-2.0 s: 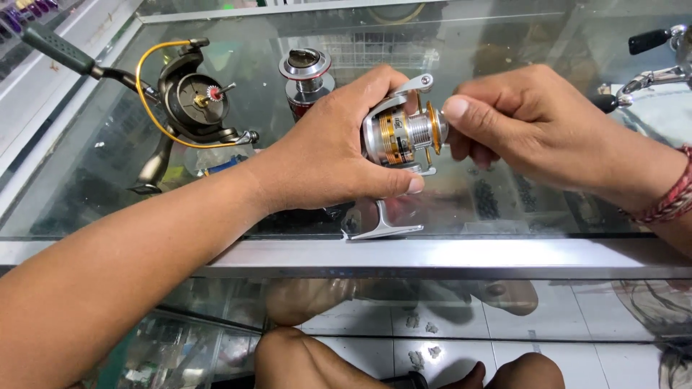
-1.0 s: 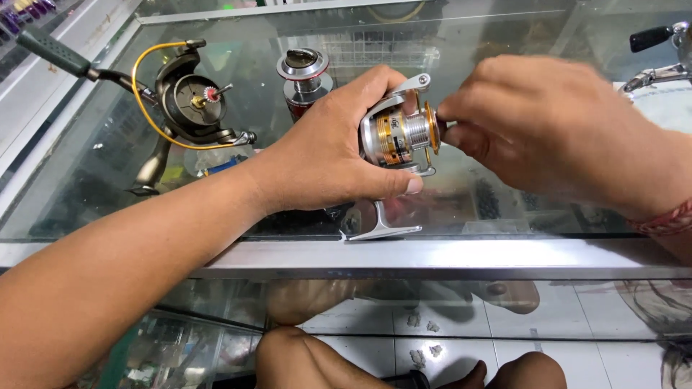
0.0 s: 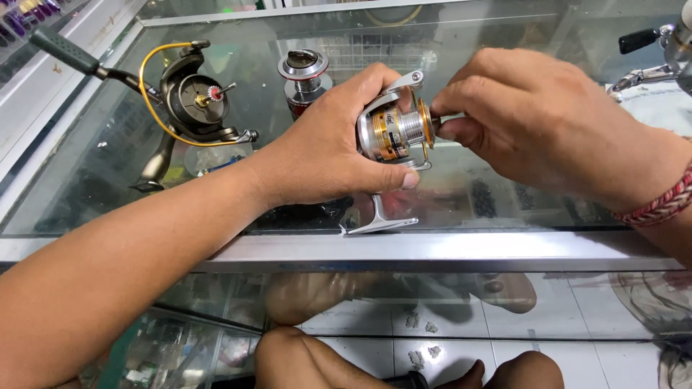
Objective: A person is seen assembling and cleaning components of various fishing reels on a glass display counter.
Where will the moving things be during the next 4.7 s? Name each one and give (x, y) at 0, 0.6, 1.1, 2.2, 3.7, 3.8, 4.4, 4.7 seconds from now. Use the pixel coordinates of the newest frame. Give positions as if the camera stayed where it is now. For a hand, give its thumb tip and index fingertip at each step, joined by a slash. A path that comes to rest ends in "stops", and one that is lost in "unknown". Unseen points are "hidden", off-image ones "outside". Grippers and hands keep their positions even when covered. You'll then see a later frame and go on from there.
silver and gold spinning reel: (391, 133) (353, 73) (399, 126) (424, 136) (421, 132) (422, 134) (428, 148) (436, 140)
crumpled white tissue: hidden hidden (538, 107) (459, 137) (442, 136) (441, 135) (436, 128) (496, 94)
left hand: (419, 181)/(404, 116) (409, 110)/(352, 45) (429, 167)/(405, 93) (444, 177)/(455, 121) (452, 163)/(455, 113) unknown
right hand: (445, 123)/(440, 107) (450, 120)/(441, 123) (534, 114)/(517, 94) (473, 121)/(469, 100) (464, 151)/(449, 125) unknown

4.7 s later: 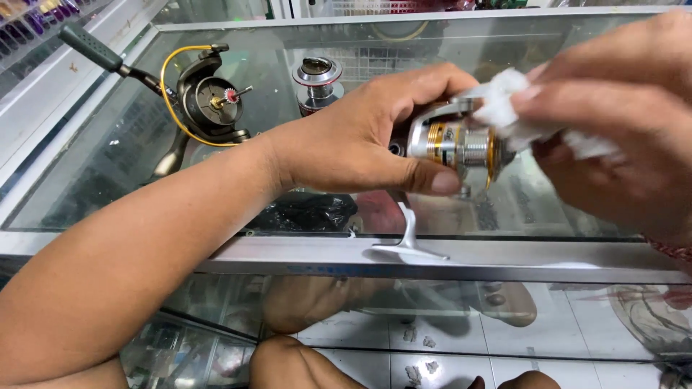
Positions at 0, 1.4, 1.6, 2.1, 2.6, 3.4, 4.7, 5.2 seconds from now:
silver and gold spinning reel: (446, 145) (465, 136) (466, 136) (465, 111) (455, 106) (476, 122) (502, 171) (500, 152)
crumpled white tissue: (504, 103) (481, 94) (490, 89) (526, 97) (517, 68) (574, 193) stops
left hand: (455, 187)/(482, 122) (466, 110)/(471, 89) (462, 108)/(474, 92) (484, 126)/(470, 61) (466, 128)/(442, 80) (465, 118)/(479, 77) (497, 132)/(502, 129) (466, 142)/(493, 119)
right hand: (542, 117)/(520, 96) (465, 195)/(509, 96) (469, 188)/(505, 93) (509, 137)/(529, 55) (514, 92)/(538, 60) (568, 146)/(560, 114) (522, 167)/(530, 168) (502, 204)/(547, 128)

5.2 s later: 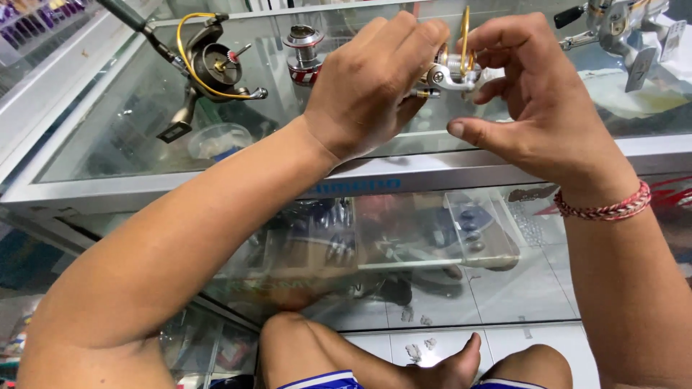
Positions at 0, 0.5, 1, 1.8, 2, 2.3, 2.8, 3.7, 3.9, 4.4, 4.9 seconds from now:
silver and gold spinning reel: (450, 73) (452, 83) (452, 85) (453, 88) (453, 89) (454, 87) (373, 22) (459, 40) stops
chrome crank handle with black knob: hidden hidden hidden hidden hidden hidden (380, 81) (380, 81) (387, 81) (396, 47) (355, 74)
left hand: (425, 75)/(439, 41) (428, 89)/(444, 50) (432, 92)/(442, 53) (431, 95)/(443, 57) (429, 96)/(442, 56) (429, 94)/(442, 55) (411, 20)/outside (378, 76)/(400, 48) (382, 86)/(390, 66) (362, 60)/(398, 45) (387, 37)/(398, 44)
right hand: (456, 117)/(480, 47) (447, 108)/(468, 63) (448, 115)/(466, 67) (447, 122)/(462, 72) (446, 121)/(464, 74) (445, 122)/(463, 74) (466, 96)/(477, 22) (508, 93)/(490, 106) (504, 95)/(486, 109) stops

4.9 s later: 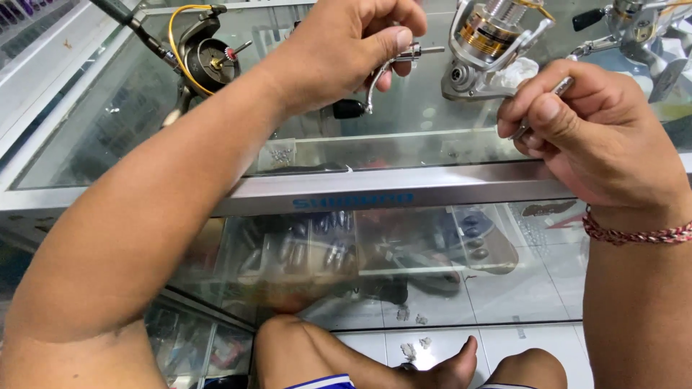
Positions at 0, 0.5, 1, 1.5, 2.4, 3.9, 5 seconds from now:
silver and gold spinning reel: (484, 45) (482, 48) (486, 47) (481, 52) (486, 49) (478, 60) hidden
chrome crank handle with black knob: (375, 78) (389, 105) (386, 109) (385, 113) (383, 109) (395, 125) hidden
left hand: (408, 36)/(419, 44) (423, 57)/(425, 66) (421, 63)/(420, 76) (423, 66)/(422, 76) (431, 66)/(418, 75) (441, 84)/(419, 84) unknown
right hand: (535, 103)/(515, 115) (529, 103)/(513, 117) (530, 104)/(513, 118) (491, 131)/(482, 144) (515, 127)/(491, 138) (506, 147)/(485, 158) unknown

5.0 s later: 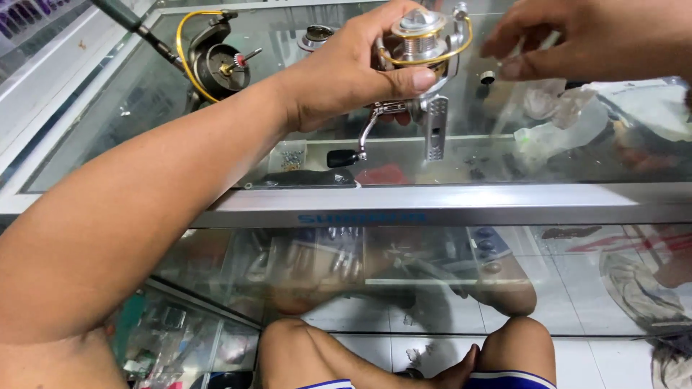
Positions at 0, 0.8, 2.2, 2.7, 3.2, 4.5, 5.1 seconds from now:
small silver screw cap: (487, 79) (446, 85) (454, 86) (449, 78) hidden hidden hidden

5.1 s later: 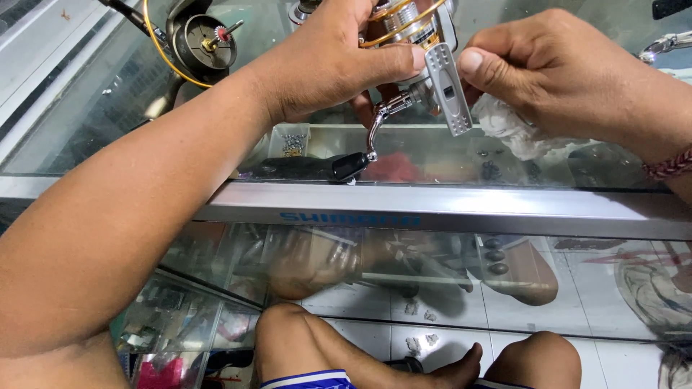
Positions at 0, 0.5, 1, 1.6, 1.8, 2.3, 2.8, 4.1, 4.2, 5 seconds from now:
right hand: (458, 61)/(459, 90) (500, 84)/(450, 51) (452, 78)/(458, 69) (457, 69)/(464, 87) (455, 69)/(457, 77) (497, 15)/(457, 70) (499, 16)/(459, 70) (505, 11)/(460, 79) (503, 15)/(464, 87) (499, 20)/(459, 80)

